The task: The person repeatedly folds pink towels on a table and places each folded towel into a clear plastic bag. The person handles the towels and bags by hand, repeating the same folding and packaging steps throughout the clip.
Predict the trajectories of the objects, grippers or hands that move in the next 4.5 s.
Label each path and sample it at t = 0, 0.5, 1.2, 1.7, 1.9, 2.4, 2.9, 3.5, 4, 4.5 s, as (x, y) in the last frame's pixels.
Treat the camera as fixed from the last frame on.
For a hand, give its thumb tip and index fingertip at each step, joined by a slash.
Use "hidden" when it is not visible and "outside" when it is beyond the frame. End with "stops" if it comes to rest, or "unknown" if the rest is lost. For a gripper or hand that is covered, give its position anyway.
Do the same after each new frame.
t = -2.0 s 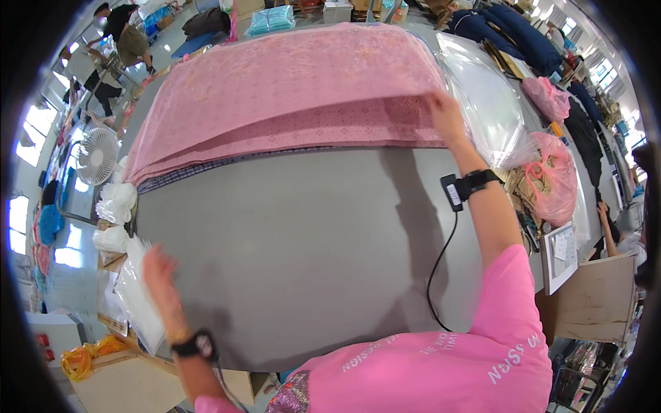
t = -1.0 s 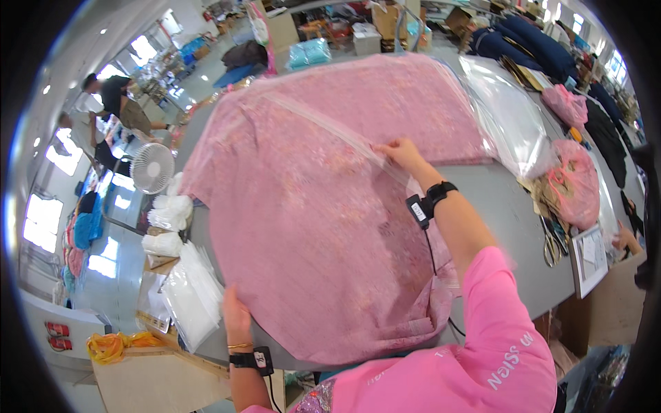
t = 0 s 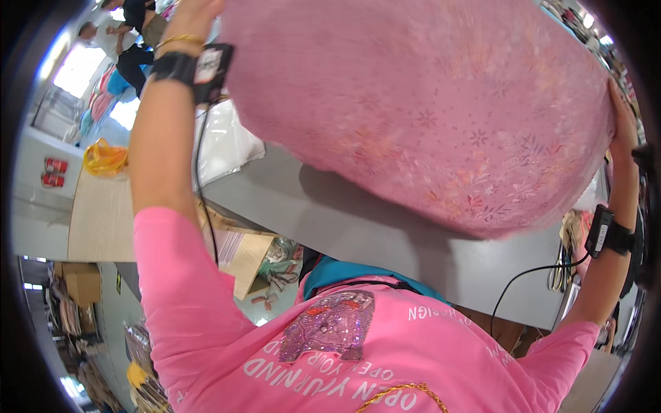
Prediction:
pink patterned towel: (418, 108) (466, 51) (448, 194) (411, 170) (415, 163) (411, 157) (395, 156) (408, 162) (380, 149) (391, 169)
right hand: (613, 82)/(606, 73) (640, 182)/(635, 165) (490, 314)/(494, 316) (497, 194)/(502, 187) (474, 256)/(483, 238) (501, 183)/(504, 180) (486, 217)/(500, 207) (453, 186)/(457, 178) (381, 192)/(373, 166) (438, 203)/(435, 181)

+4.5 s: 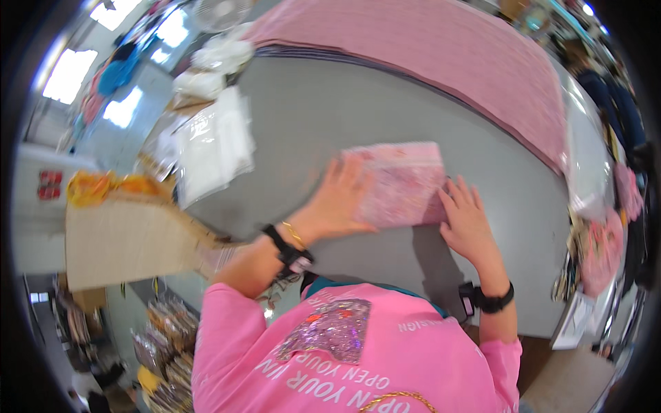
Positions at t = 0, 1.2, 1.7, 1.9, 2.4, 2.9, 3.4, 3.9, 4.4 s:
pink patterned towel: (395, 186) (425, 199) (425, 199) (425, 199) (411, 207) (404, 224) (394, 192) (373, 170) (360, 136)
clear plastic bag: hidden (341, 222) (387, 267) (369, 275) (358, 145) (380, 190) (375, 163) (357, 146) (358, 134)
left hand: (374, 224)/(370, 168) (335, 212)/(340, 205) (335, 229)/(337, 221) (340, 262)/(348, 254) (378, 202)/(379, 177) (390, 226)/(406, 218) (374, 219)/(394, 196) (391, 243)/(384, 206) (390, 234)/(383, 179)
right hand: (444, 213)/(442, 190) (370, 221)/(353, 200) (435, 277)/(442, 270) (406, 282)/(405, 264) (372, 223)/(391, 181) (400, 230)/(409, 205) (387, 229)/(382, 188) (382, 202)/(372, 177) (360, 162)/(343, 141)

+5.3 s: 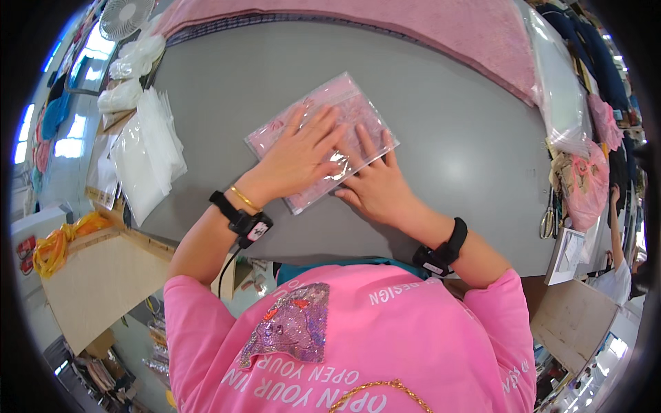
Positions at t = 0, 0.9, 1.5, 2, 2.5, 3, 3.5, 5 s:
pink patterned towel: (322, 139) (300, 126) (296, 121) (299, 133) (297, 137) (298, 139) (239, 282) hidden
clear plastic bag: (322, 139) (300, 126) (296, 121) (300, 133) (297, 137) (299, 138) (240, 281) hidden
pink patterned towel: (403, 15) (403, 15) (403, 15) (403, 15) (403, 15) (403, 15) (403, 15) outside
left hand: (330, 164)/(343, 124) (329, 151)/(343, 125) (291, 198)/(296, 187) (286, 209)/(290, 197) (316, 155)/(307, 112) (296, 203)/(282, 185) (234, 307)/(238, 286) (168, 118)/(179, 116)
right hand: (333, 187)/(324, 153) (358, 139)/(360, 113) (321, 191)/(314, 175) (374, 151)/(371, 147) (318, 139)/(313, 94) (341, 136)/(326, 97) (267, 235)/(239, 209) (492, 68)/(491, 67)

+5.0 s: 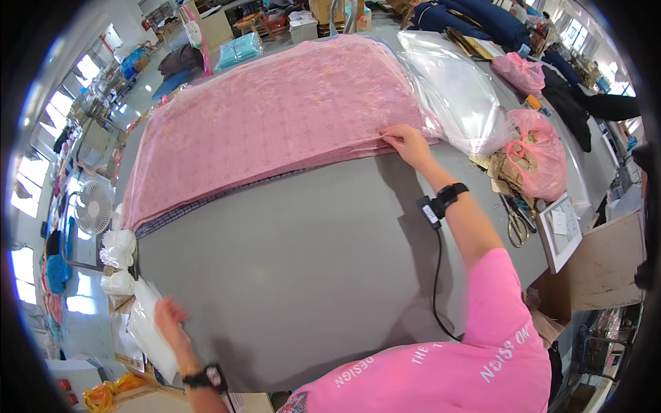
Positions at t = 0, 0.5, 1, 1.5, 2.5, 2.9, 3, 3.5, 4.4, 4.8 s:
pink patterned towel: (279, 119) (269, 123) (241, 254) (215, 282) (199, 177) (221, 198) (204, 204) (124, 259) (294, 315) (287, 290)
left hand: (161, 303)/(169, 299) (202, 196)/(216, 193) (168, 326)/(173, 315) (201, 322)/(202, 311) unknown
right hand: (385, 135)/(385, 134) (411, 172)/(409, 172) (305, 197)/(306, 190) (237, 300)/(238, 294) unknown

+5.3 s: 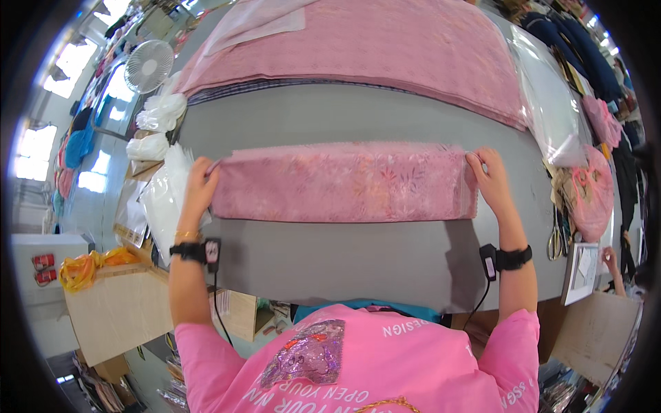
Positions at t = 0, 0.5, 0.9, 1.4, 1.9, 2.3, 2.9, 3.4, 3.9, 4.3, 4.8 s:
pink patterned towel: (344, 186) (332, 180) (342, 183) (323, 175) (319, 179) (344, 192) (367, 202) (382, 216) (382, 216) (365, 200) (397, 229)
clear plastic bag: hidden hidden hidden hidden hidden hidden (173, 207) (296, 224) (323, 278) (294, 157) (316, 201)
left hand: (216, 173)/(215, 172) (237, 198)/(215, 186) (253, 188)/(252, 179) (332, 210)/(338, 183) (293, 194)/(278, 163) (354, 229)/(332, 185) (178, 194)/(182, 193) (280, 239)/(283, 235) (290, 288)/(293, 283) (317, 214)/(313, 186) (339, 240)/(343, 225)
right hand: (469, 163)/(474, 161) (465, 190)/(476, 166) (482, 199)/(465, 187) (361, 201)/(342, 179) (354, 203)/(335, 183) (383, 206)/(377, 174) (365, 200)/(363, 166) (302, 247)/(293, 236) (368, 288)/(363, 273) (358, 215)/(360, 169) (390, 236)/(388, 208)

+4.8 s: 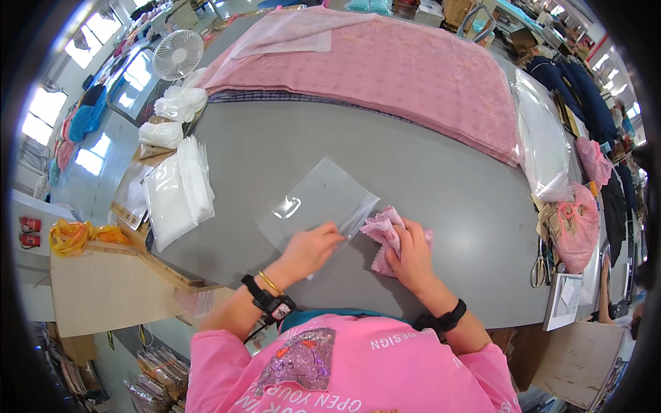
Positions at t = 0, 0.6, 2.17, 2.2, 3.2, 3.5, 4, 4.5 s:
pink patterned towel: (396, 240) (335, 218) (311, 203) (311, 203) (245, 261) (161, 316) (187, 286) hidden
clear plastic bag: (318, 212) (313, 201) (320, 199) (321, 199) (278, 245) (172, 312) (194, 283) hidden
left hand: (335, 252)/(341, 238) (337, 246)/(351, 224) (296, 263)/(304, 249) (293, 263)/(301, 252) (282, 263)/(280, 244) (166, 333)/(164, 325) (195, 291)/(197, 286) (150, 302)/(155, 297)
right hand: (384, 252)/(386, 225) (329, 239)/(317, 210) (345, 241)/(338, 219) (342, 246)/(334, 226) (355, 255)/(342, 243) (433, 293)/(432, 293) (442, 274)/(442, 276) (485, 164)/(487, 165)

